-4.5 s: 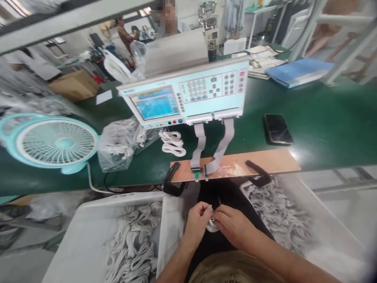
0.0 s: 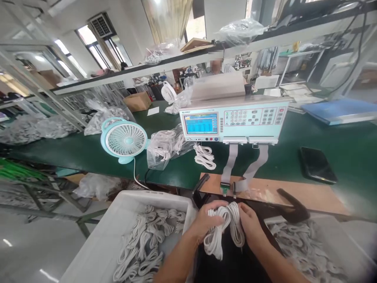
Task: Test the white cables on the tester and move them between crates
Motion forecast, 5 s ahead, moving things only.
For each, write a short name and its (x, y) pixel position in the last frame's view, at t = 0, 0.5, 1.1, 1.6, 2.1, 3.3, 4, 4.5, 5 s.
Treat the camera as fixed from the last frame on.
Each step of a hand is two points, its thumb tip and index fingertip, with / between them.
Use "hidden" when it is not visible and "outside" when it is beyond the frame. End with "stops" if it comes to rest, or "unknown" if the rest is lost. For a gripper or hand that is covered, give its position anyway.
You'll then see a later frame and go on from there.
coiled white cable: (219, 226) (235, 239) (237, 261) (237, 249) (242, 222) (234, 212) (235, 211) (234, 211) hidden
coiled white cable: (211, 240) (232, 259) outside (237, 279) hidden (218, 228) (220, 222) (220, 221) (231, 238)
left hand: (226, 221)/(228, 205) (234, 220)/(235, 217) (240, 234)/(241, 243) (237, 232)/(238, 235) (234, 215)/(243, 211) (227, 198)/(227, 209) (227, 193)/(228, 204) (226, 192)/(226, 203) (224, 200)/(226, 213)
right hand: (232, 203)/(234, 211) (270, 246)/(261, 236) (245, 245)/(240, 246) (243, 243)/(238, 246) (237, 206)/(238, 212) (234, 200)/(234, 204) stops

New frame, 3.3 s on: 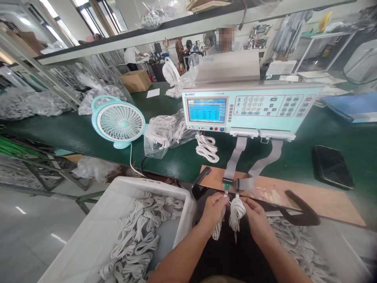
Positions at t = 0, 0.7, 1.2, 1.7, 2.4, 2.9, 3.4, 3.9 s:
coiled white cable: (217, 228) (220, 222) (220, 221) (232, 241) (245, 237) (239, 236) (238, 217) (239, 215)
left hand: (229, 197)/(229, 208) (230, 192)/(229, 203) (229, 191)/(228, 202) (226, 199)/(228, 213) (251, 241)/(251, 239) (242, 222)/(241, 228) (230, 210)/(231, 206) (230, 200)/(231, 210)

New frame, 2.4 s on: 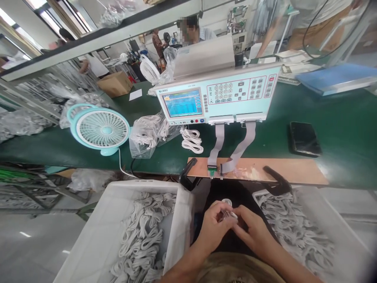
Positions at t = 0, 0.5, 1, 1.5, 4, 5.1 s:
coiled white cable: (227, 212) (222, 212) (221, 197) (222, 195) (220, 196) hidden
left hand: (232, 214)/(233, 213) (223, 200)/(224, 205) (213, 192)/(215, 189) (213, 184)/(216, 192) (150, 210)/(150, 204) unknown
right hand: (233, 222)/(230, 218) (227, 207)/(225, 210) (219, 182)/(217, 187) (218, 179)/(218, 183) (219, 180)/(217, 182) (268, 217)/(263, 209)

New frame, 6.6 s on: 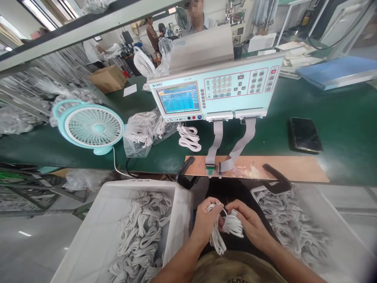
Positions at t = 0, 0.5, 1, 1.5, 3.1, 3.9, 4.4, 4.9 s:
coiled white cable: (233, 224) (234, 211) (219, 203) (222, 215) (220, 195) (219, 194) (219, 193) hidden
coiled white cable: (216, 233) (214, 223) (212, 213) (213, 220) (209, 209) (212, 206) (213, 201) (218, 223)
left hand: (223, 203)/(222, 207) (224, 200)/(225, 202) (212, 187)/(210, 193) (217, 188)/(216, 196) (211, 179)/(212, 189) (212, 175)/(213, 185) (212, 175)/(210, 185) (212, 186)/(215, 193)
right hand: (233, 209)/(228, 215) (231, 193)/(234, 202) (226, 201)/(215, 201) (224, 215)/(214, 218) (218, 181)/(219, 185) (217, 181)/(217, 180) (216, 184)/(218, 182) (261, 205)/(265, 205)

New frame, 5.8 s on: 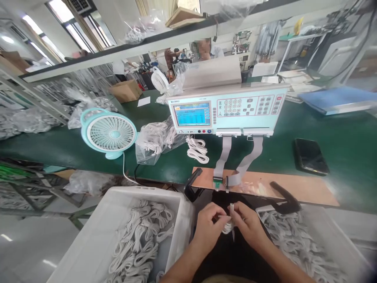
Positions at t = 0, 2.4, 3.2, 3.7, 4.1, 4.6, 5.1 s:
coiled white cable: (228, 224) (225, 208) (227, 210) (229, 211) (243, 243) hidden hidden
coiled white cable: hidden hidden (126, 247) (214, 193) (223, 212) (244, 233) (247, 246)
coiled white cable: hidden hidden (129, 262) (219, 222) (224, 246) (244, 259) (219, 252)
left hand: (229, 217)/(227, 221) (140, 270)/(143, 253) (140, 258)/(137, 248) (227, 210)/(225, 197) (233, 240)/(229, 217) (247, 281)/(253, 260) (223, 267)/(230, 247)

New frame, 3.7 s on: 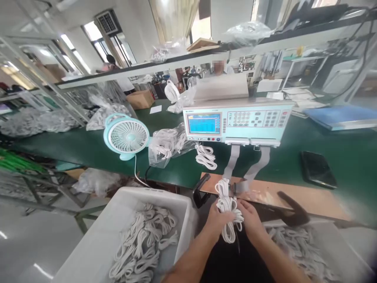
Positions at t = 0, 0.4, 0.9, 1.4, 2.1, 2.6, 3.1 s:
coiled white cable: (237, 216) (252, 249) hidden hidden hidden hidden hidden
coiled white cable: (223, 197) (232, 217) (253, 239) (256, 251) (243, 253) (237, 238) (237, 216)
coiled white cable: (228, 226) (233, 251) (253, 266) (228, 257) (222, 261) (226, 254) (222, 235)
left hand: (236, 214)/(234, 202) (242, 245)/(237, 223) outside/(262, 268) (232, 272)/(239, 252) (242, 231)/(239, 245) (236, 220)/(237, 228) (231, 203)/(232, 210)
right hand: (234, 201)/(234, 207) (251, 220)/(255, 233) (260, 233)/(257, 240) (256, 234)/(257, 248) (243, 236)/(245, 247) (243, 228)/(241, 233) (236, 202)/(233, 206)

